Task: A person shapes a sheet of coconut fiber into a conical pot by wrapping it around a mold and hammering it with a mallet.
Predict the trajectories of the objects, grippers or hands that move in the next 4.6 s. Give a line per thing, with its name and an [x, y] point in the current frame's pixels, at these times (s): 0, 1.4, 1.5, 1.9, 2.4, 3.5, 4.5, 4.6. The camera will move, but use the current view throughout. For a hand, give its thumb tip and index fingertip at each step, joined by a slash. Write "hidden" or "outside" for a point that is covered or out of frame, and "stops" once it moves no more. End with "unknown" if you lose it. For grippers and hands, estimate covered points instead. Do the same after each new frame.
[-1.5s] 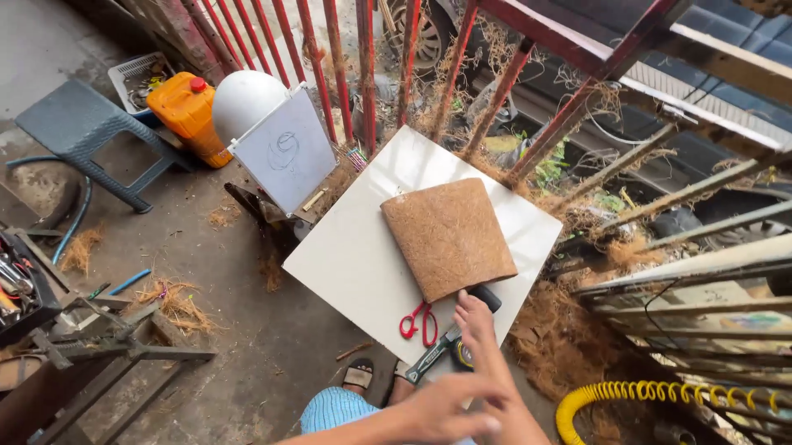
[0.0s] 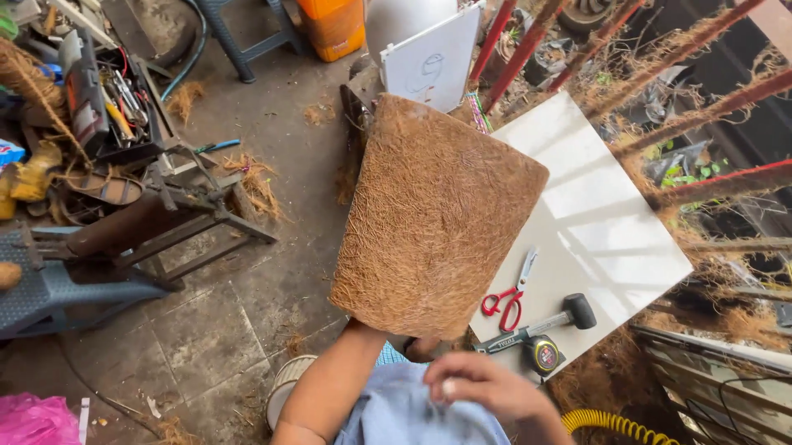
brown coconut fiber sleeve: [433, 216] [413, 248] [417, 247] [436, 263] [454, 265] [445, 282] stops
left hand: [411, 272]/[425, 267] [344, 250]/[377, 253] [357, 246]/[393, 251] [368, 243]/[411, 254] [390, 251]/[388, 236] [373, 255]/[369, 245] [384, 246]/[381, 236] [383, 246]/[379, 236]
right hand: [442, 382]/[429, 381] [570, 284]/[568, 285] [549, 282]/[549, 281] [513, 239]/[519, 225] [499, 277]/[509, 263] [487, 289]/[500, 274] stops

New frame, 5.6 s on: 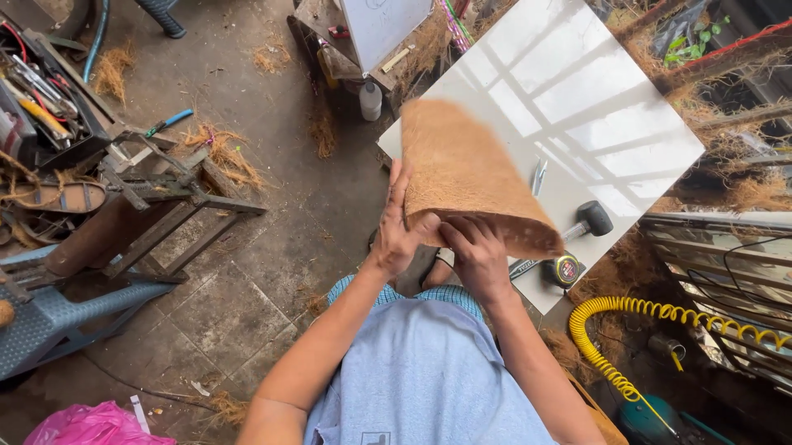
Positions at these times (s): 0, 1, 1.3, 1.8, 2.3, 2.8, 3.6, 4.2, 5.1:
brown coconut fiber sleeve: [468, 179] [512, 135] [501, 131] [510, 126] [556, 132] [581, 70] [572, 56] [546, 80] [547, 89]
left hand: [429, 213]/[406, 165] [462, 195]/[451, 137] [460, 165]/[441, 133] [466, 166]/[444, 141] [494, 131]/[472, 104] [505, 88]/[486, 45] [484, 69]/[483, 17] [493, 43]/[493, 20] [502, 54]/[494, 32]
right hand: [457, 233]/[440, 224] [577, 192]/[589, 169] [532, 210]/[553, 185] [523, 211]/[551, 182] [652, 138]/[622, 135] [704, 77]/[656, 54] [650, 93]/[648, 76] [625, 93]/[621, 88] [624, 121]/[617, 119]

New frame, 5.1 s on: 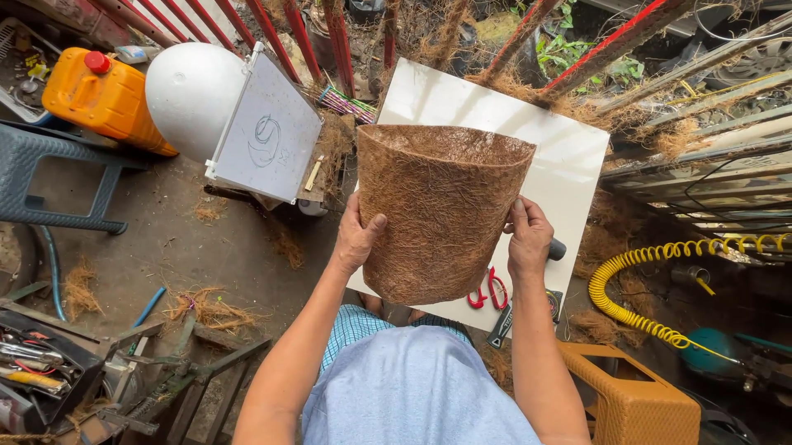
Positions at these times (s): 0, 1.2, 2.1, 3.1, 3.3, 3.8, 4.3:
brown coconut fiber sleeve: [439, 213] [447, 193] [443, 226] [435, 188] [436, 192] [447, 193] [447, 193]
left hand: [385, 214]/[372, 187] [384, 245]/[372, 197] [354, 215]/[356, 173] [378, 235]/[383, 222] [379, 251]/[385, 230] [384, 282]/[377, 256] outside
right hand: [518, 202]/[513, 199] [491, 236]/[495, 206] [522, 246]/[517, 225] [474, 251]/[466, 225] [478, 276]/[477, 247] [460, 313]/[458, 296] [371, 395]/[361, 388]

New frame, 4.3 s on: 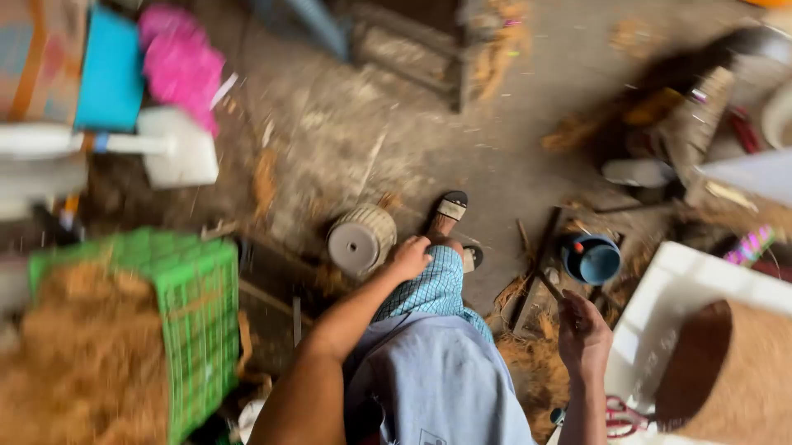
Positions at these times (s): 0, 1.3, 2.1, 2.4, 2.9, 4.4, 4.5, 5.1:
blue-gray plastic stool: outside outside outside outside outside outside [732, 60] [552, 215]
left hand: [430, 255]/[428, 244] [503, 189]/[513, 177] outside outside outside outside outside [546, 162]/[536, 123]
right hand: [562, 306]/[564, 292] [525, 292]/[531, 281] outside outside outside outside outside [621, 282]/[596, 273]

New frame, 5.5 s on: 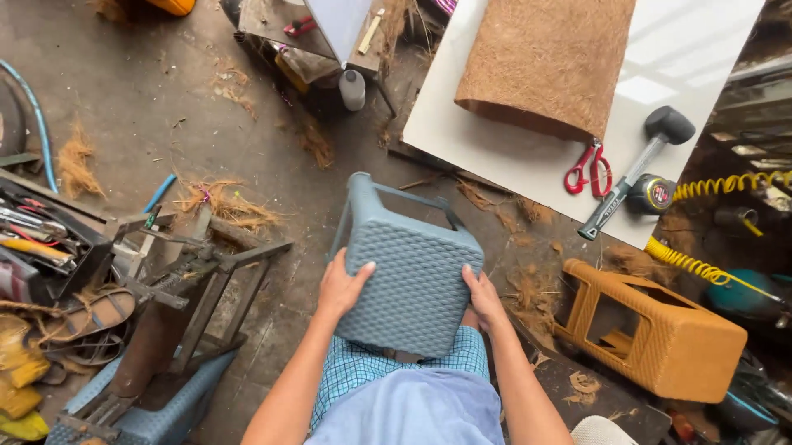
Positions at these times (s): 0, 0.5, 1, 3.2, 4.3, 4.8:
blue-gray plastic stool: [406, 279] [428, 274] [440, 260] hidden hidden hidden
red-handled scissors: [590, 168] [590, 168] [590, 168] [567, 245] [627, 432] outside
black and yellow tape measure: [652, 194] [652, 194] [652, 194] [560, 344] outside outside
left hand: [373, 264]/[346, 254] [430, 224]/[402, 236] [439, 234]/[425, 215] [584, 256]/[589, 259] [639, 403]/[656, 402] [559, 300]/[565, 289]
right hand: [461, 258]/[467, 262] [493, 226]/[497, 250] [500, 239]/[498, 234] [577, 353]/[565, 328] outside outside

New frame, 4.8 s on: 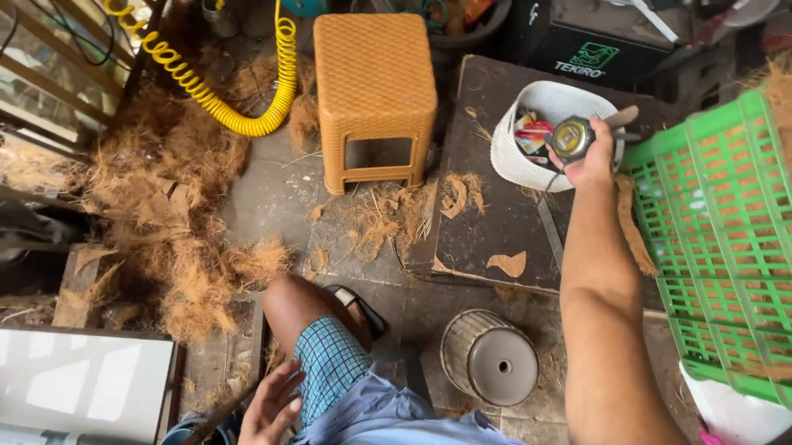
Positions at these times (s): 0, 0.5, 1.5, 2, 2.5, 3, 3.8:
black rubber mallet: [40, 436] [40, 436] outside outside outside outside outside
left hand: [298, 400]/[290, 365] outside outside outside outside outside outside
right hand: [592, 115]/[577, 122] [513, 139]/[519, 130] outside outside outside outside outside

